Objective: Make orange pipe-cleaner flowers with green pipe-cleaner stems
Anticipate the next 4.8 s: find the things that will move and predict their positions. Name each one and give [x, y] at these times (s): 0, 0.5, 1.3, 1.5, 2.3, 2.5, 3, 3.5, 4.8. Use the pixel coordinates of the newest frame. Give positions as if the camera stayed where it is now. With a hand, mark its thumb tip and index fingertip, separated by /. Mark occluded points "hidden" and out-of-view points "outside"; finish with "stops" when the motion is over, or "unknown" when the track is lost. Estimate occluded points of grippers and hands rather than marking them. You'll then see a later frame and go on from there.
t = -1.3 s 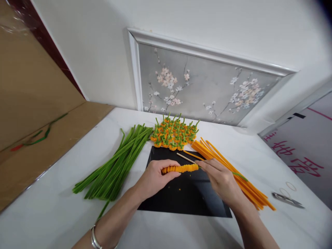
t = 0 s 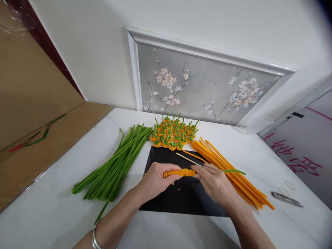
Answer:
coiled orange pipe cleaner: [180, 172] [180, 173] [187, 168] [188, 168] [186, 177] [184, 179] [183, 175] [184, 177] [184, 174]
single green pipe cleaner: [228, 171] [233, 171] [240, 174] [244, 174] [235, 171] [227, 171] [232, 172] [229, 173] [236, 174]
left hand: [179, 175]/[183, 172] [179, 175]/[183, 173] [177, 172]/[180, 167] [177, 173]/[180, 169] [180, 180]/[184, 173] [181, 181]/[184, 186] [181, 174]/[183, 182] [184, 178]/[188, 180] [182, 176]/[185, 176]
right hand: [198, 173]/[191, 169] [202, 171]/[197, 173] [207, 169]/[201, 168] [208, 168]/[203, 168] [200, 173]/[194, 173] [198, 175]/[191, 172] [200, 172]/[195, 173] [197, 174]/[192, 176] [202, 171]/[196, 169]

